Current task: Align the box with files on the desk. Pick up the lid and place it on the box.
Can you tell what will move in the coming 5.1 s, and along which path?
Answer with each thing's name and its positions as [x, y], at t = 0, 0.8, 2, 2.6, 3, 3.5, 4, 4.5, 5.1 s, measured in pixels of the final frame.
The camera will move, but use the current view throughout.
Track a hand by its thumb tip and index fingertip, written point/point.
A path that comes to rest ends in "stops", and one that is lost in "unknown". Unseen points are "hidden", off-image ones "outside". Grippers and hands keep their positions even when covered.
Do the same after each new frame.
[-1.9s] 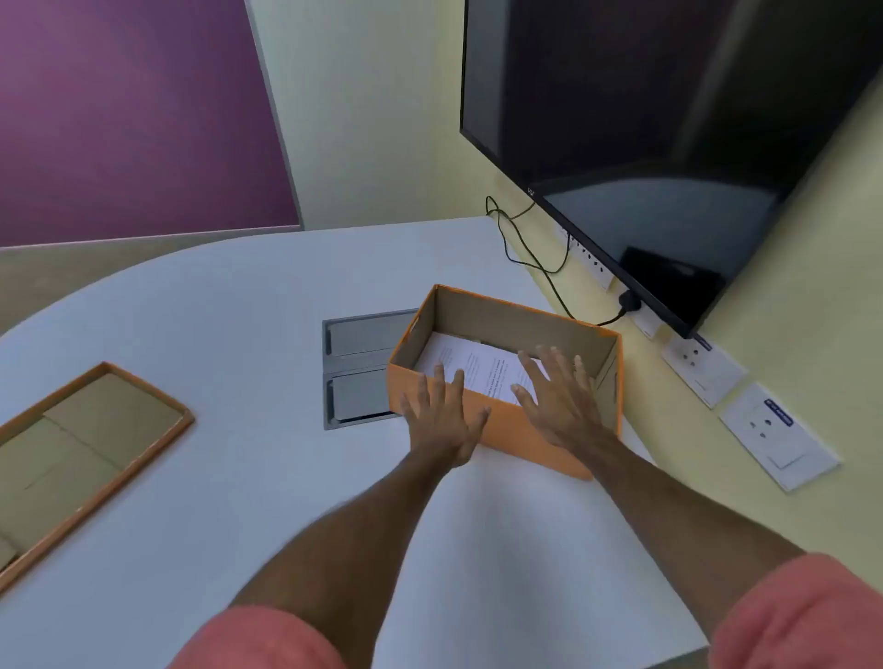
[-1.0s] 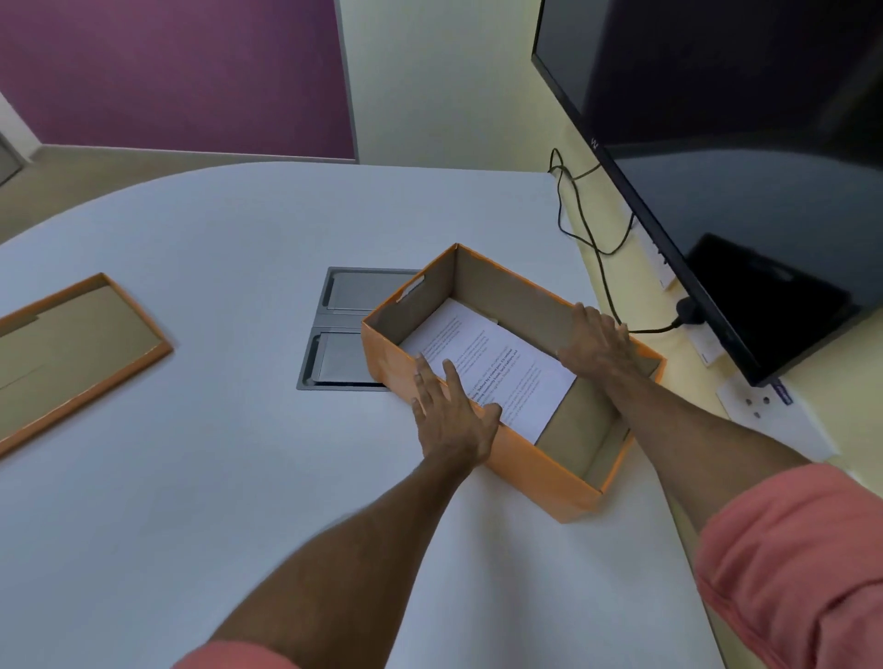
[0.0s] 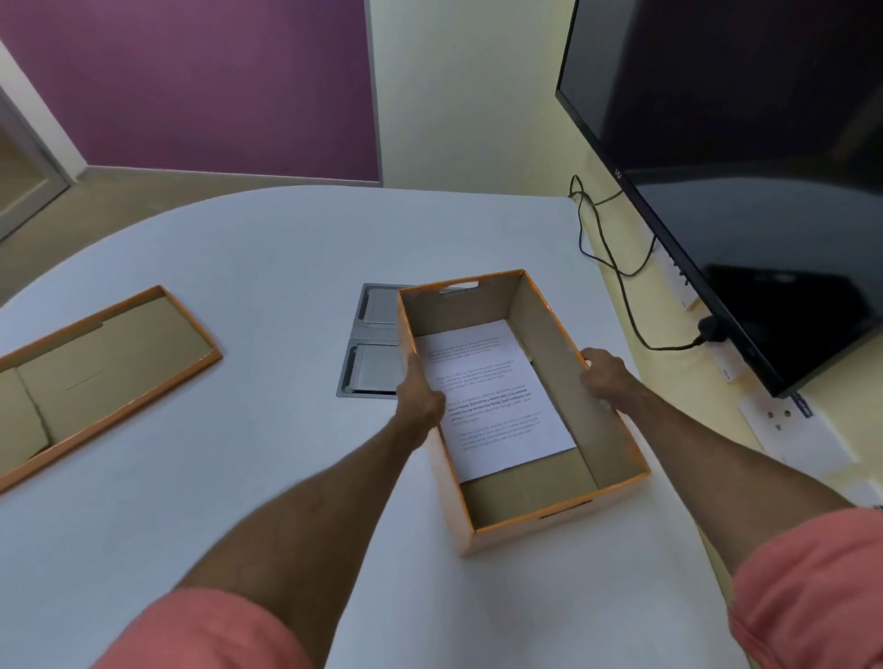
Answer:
orange cardboard box with paper inside: [513, 408] [399, 471] [380, 406] stops
orange cardboard box lid: [83, 382] [83, 382] [83, 382] [83, 382] [110, 393] [138, 397] [159, 407] [170, 407] [236, 310]
left hand: [442, 385]/[428, 352] [289, 440]/[284, 394] [128, 409]/[125, 369] outside [43, 401]/[46, 376] [86, 414]/[83, 389] [76, 377]/[54, 350] [60, 360]/[61, 372] [64, 255]/[103, 272]
right hand: [591, 376]/[577, 372] [473, 468]/[468, 469] [191, 389]/[238, 339] [18, 368]/[70, 330] [51, 407]/[96, 374] [121, 411]/[132, 377] [168, 387]/[188, 346] [193, 389]/[207, 380] [280, 293]/[284, 289]

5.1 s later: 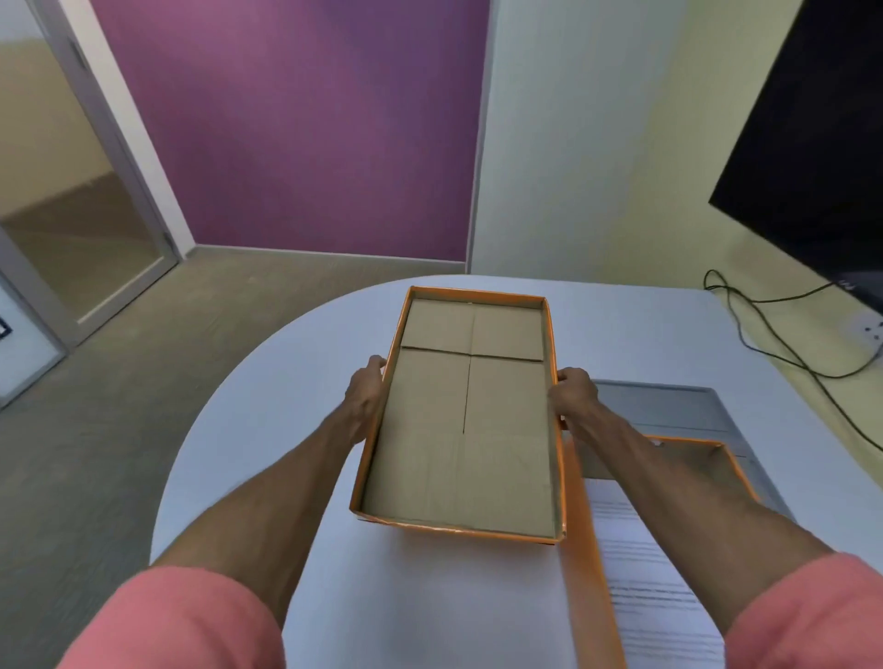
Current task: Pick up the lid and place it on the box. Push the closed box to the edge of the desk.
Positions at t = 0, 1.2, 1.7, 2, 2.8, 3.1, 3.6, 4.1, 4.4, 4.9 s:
orange cardboard box lid: [466, 407] [718, 470] [813, 440] [766, 421] [712, 509] [709, 550] [703, 590] [723, 611] [721, 617] [708, 613]
left hand: [376, 362]/[388, 375] [690, 404]/[671, 377] [881, 377]/[780, 315] [688, 383]/[640, 398] [617, 476]/[625, 499] [613, 518]/[622, 540] [613, 564]/[620, 578] [667, 619]/[629, 577] outside/[638, 604] outside/[631, 610]
right hand: [559, 400]/[550, 394] [784, 455]/[781, 453] [807, 311]/[798, 323] [848, 323]/[822, 326] [800, 470]/[788, 467] [787, 515]/[774, 506] [791, 562]/[774, 546] [798, 621]/[801, 569] outside/[784, 624] outside/[779, 633]

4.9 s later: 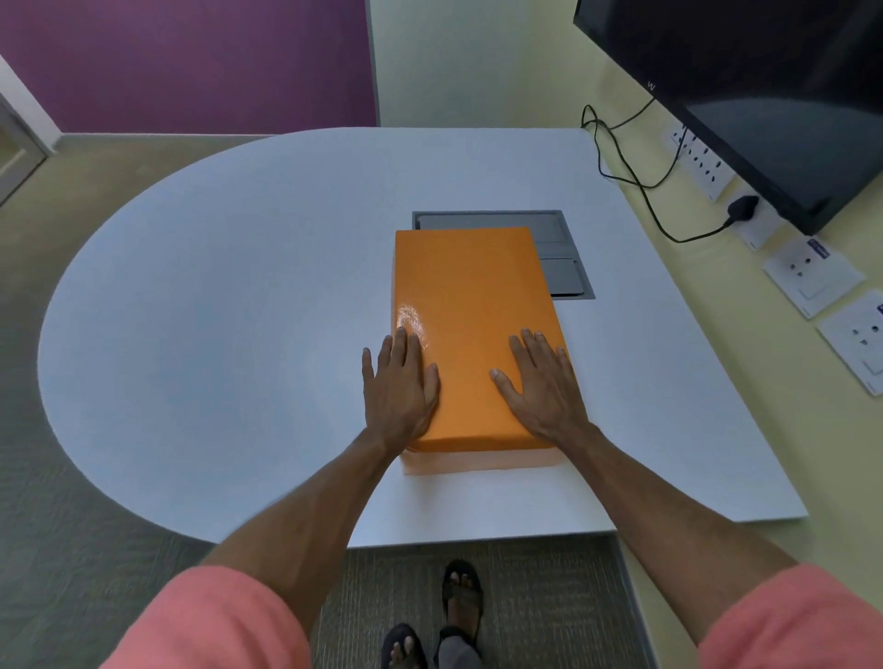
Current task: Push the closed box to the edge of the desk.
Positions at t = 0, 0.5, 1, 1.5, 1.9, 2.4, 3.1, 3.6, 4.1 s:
orange cardboard box with paper inside: [483, 461] [483, 461] [484, 424] [484, 386] [485, 359] [510, 362] [687, 392] [722, 399] [733, 401]
orange cardboard box lid: [473, 335] [481, 338] [481, 341] [482, 343] [483, 344] [513, 346] [679, 373] [712, 381] [722, 384]
left hand: [432, 363]/[412, 338] [455, 302]/[430, 268] [455, 280]/[437, 258] [440, 281]/[407, 262] [405, 305]/[406, 316] [438, 310]/[432, 312] [608, 339]/[588, 340] [647, 349]/[622, 351] [659, 347]/[627, 348]
right hand: [496, 372]/[515, 337] [498, 298]/[517, 265] [488, 271]/[502, 250] [501, 276]/[525, 247] [532, 301]/[546, 324] [580, 309]/[586, 325] [751, 337]/[743, 352] [789, 348]/[777, 358] [797, 339]/[792, 341]

